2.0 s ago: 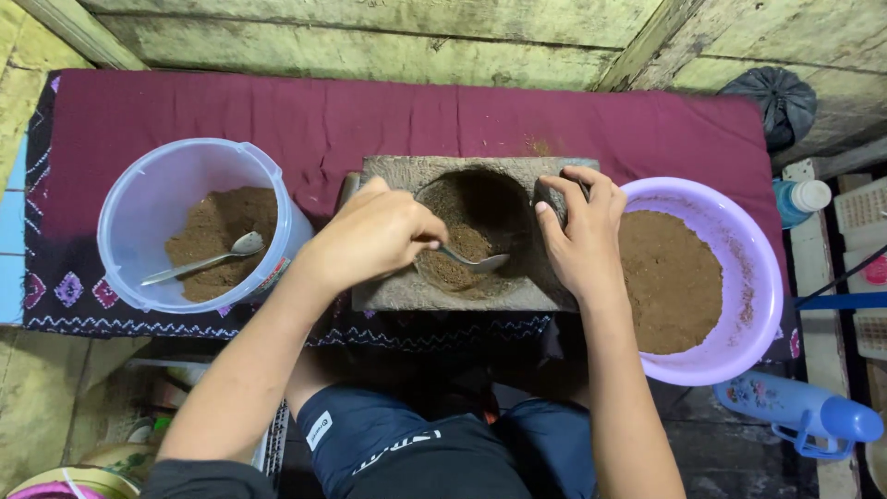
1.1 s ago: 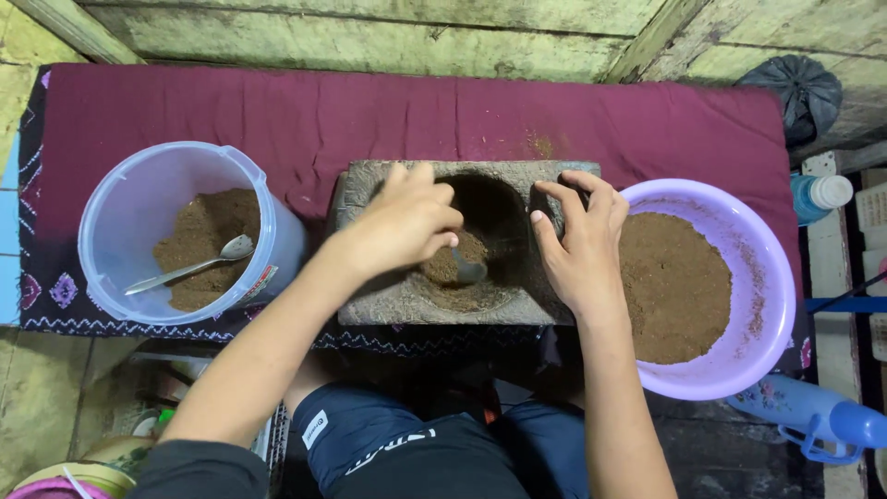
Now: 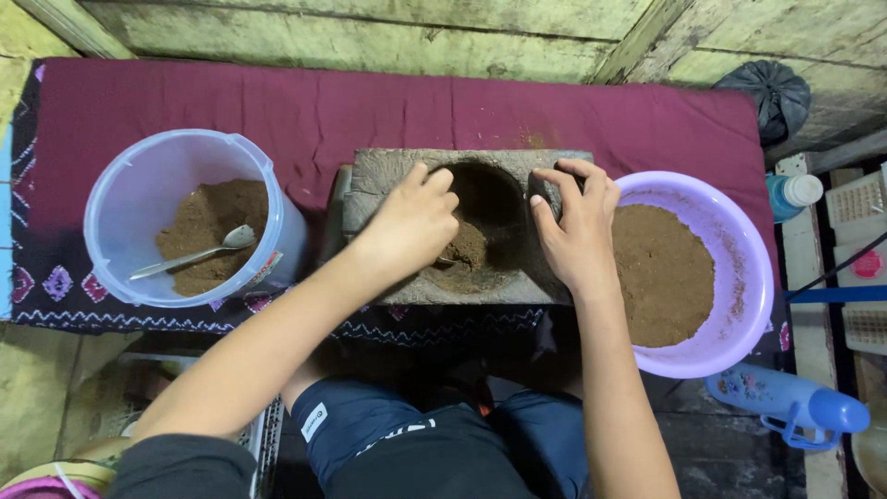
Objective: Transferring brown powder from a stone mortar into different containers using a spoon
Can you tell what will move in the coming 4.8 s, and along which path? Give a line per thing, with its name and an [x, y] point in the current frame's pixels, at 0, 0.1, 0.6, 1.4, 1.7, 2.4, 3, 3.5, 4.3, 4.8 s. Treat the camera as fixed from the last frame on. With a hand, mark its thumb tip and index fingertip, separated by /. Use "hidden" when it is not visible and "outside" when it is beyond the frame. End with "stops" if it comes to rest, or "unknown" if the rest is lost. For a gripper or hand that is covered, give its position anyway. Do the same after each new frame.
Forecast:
metal spoon: [441, 258] [442, 256] [448, 250] [446, 205] [432, 196] [440, 222] [425, 235] [399, 235] [395, 231] [444, 208]
left hand: [444, 227]/[438, 234] [444, 215]/[436, 219] [446, 241]/[446, 226] [420, 203]/[423, 196] [406, 192]/[410, 198] [419, 216]/[414, 224] [405, 223]/[398, 227] [379, 217]/[371, 219] [382, 212]/[365, 216] [430, 181]/[409, 184]
right hand: [536, 202]/[538, 176] [536, 201]/[538, 175] [535, 202]/[537, 175] [537, 203]/[538, 179] [535, 204]/[538, 180] [536, 202]/[537, 179] [533, 205]/[535, 182] [526, 220]/[536, 186] [527, 217]/[532, 187] [578, 202]/[525, 175]

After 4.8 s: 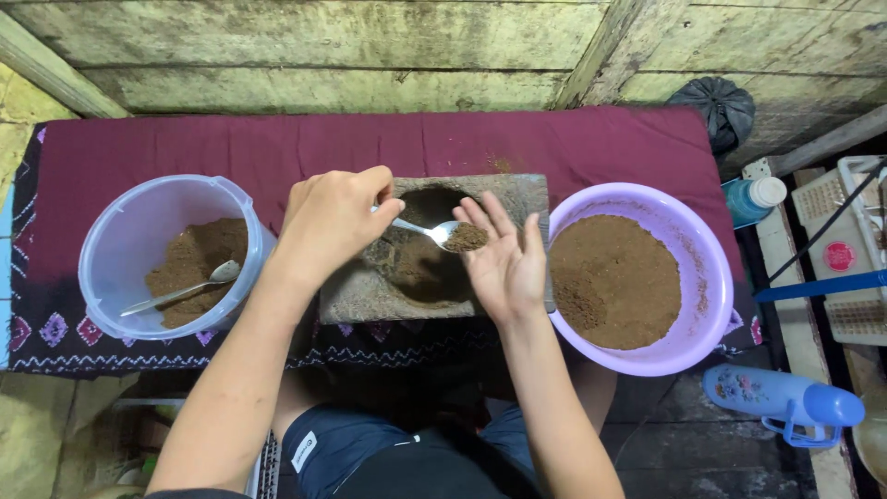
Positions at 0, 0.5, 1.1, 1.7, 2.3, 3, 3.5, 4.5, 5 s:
metal spoon: [410, 226] [549, 231] [594, 274] [418, 229] [411, 240] [413, 238] [437, 240] [439, 267] [421, 221]
left hand: [396, 202]/[377, 206] [546, 203]/[520, 201] [590, 254]/[588, 256] [390, 237]/[388, 220] [400, 250]/[408, 239] [398, 249]/[407, 240] [420, 250]/[432, 246] [428, 287]/[437, 279] [404, 251]/[408, 241]
right hand: [535, 213]/[486, 192] [649, 236]/[584, 207] [699, 290]/[689, 268] [537, 219]/[545, 183] [505, 215]/[512, 182] stops

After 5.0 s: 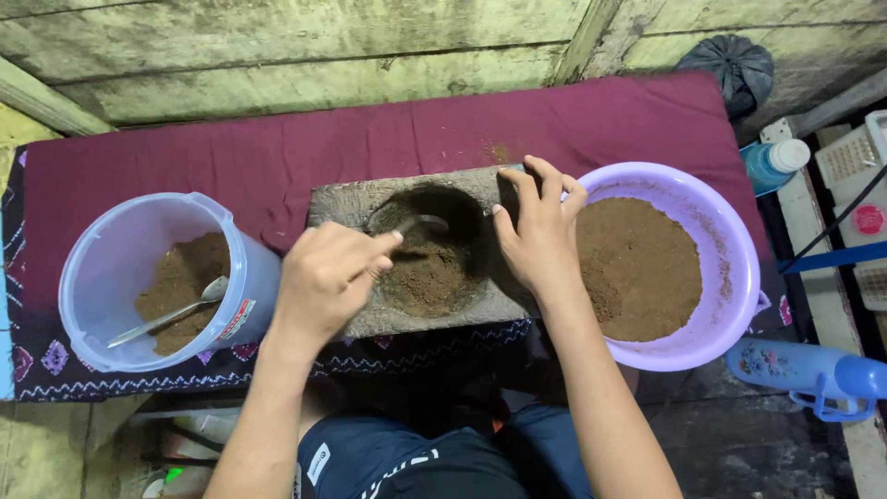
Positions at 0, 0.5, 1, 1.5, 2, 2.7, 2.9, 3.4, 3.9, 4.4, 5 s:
metal spoon: [409, 226] [401, 259] [390, 261] [348, 263] [352, 261] [349, 264] [347, 264] [346, 262] [362, 239] [420, 215] [581, 211]
left hand: [393, 260]/[396, 248] [390, 252]/[395, 249] [380, 248]/[382, 252] [316, 244]/[321, 253] [319, 240]/[327, 247] [313, 245]/[323, 251] [309, 241]/[321, 249] [311, 240]/[324, 250] [319, 215]/[331, 226] [384, 184]/[390, 199] [558, 176]/[563, 184]
right hand: [500, 212]/[504, 176] [503, 211]/[506, 176] [502, 211]/[507, 173] [504, 210]/[507, 174] [505, 212]/[507, 176] [505, 211]/[508, 177] [505, 212]/[507, 179] [503, 210]/[506, 178] [501, 210]/[505, 176] [550, 187]/[494, 166] [674, 214]/[621, 186]

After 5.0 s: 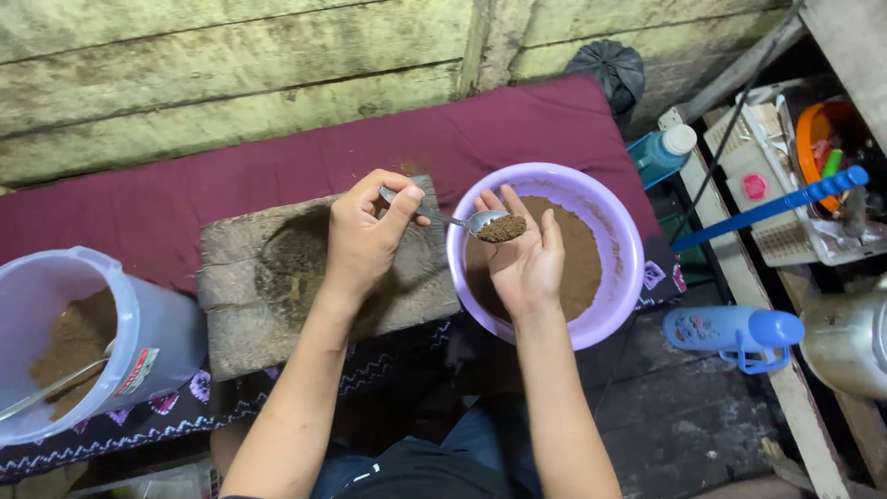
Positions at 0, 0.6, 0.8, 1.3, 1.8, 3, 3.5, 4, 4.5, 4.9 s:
metal spoon: [443, 218] [487, 243] [488, 252] [383, 222] [309, 243] [315, 285] [304, 280] [313, 288] [316, 272] [290, 254]
left hand: [417, 188]/[423, 195] [483, 242]/[489, 236] [485, 261]/[491, 253] [344, 220]/[353, 217] [295, 259]/[304, 250] [302, 277]/[307, 279] [288, 269]/[290, 277] [304, 277]/[305, 281] [311, 276]/[313, 272] [284, 264]/[290, 258]
right hand: [548, 208]/[503, 188] [576, 253]/[566, 234] [571, 255]/[561, 237] [536, 237]/[525, 221] [387, 220]/[380, 198] [388, 234]/[383, 211] stops

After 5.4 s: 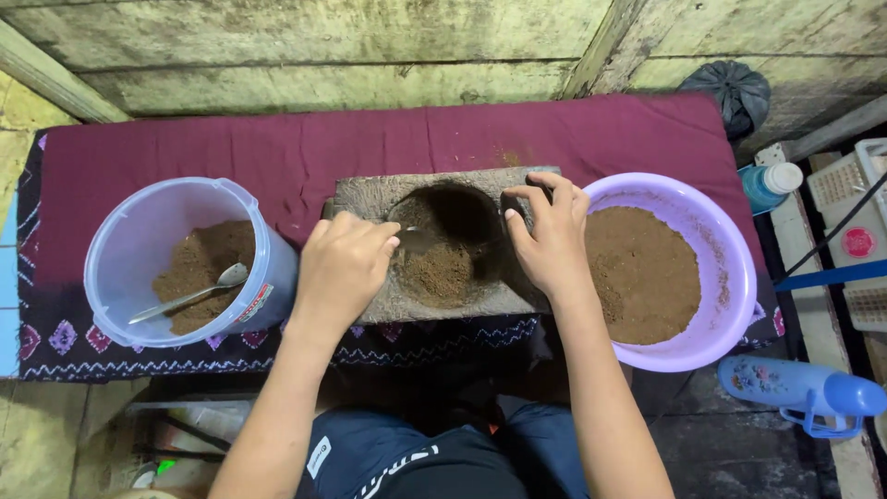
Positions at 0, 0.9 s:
metal spoon: [403, 230] [420, 248]

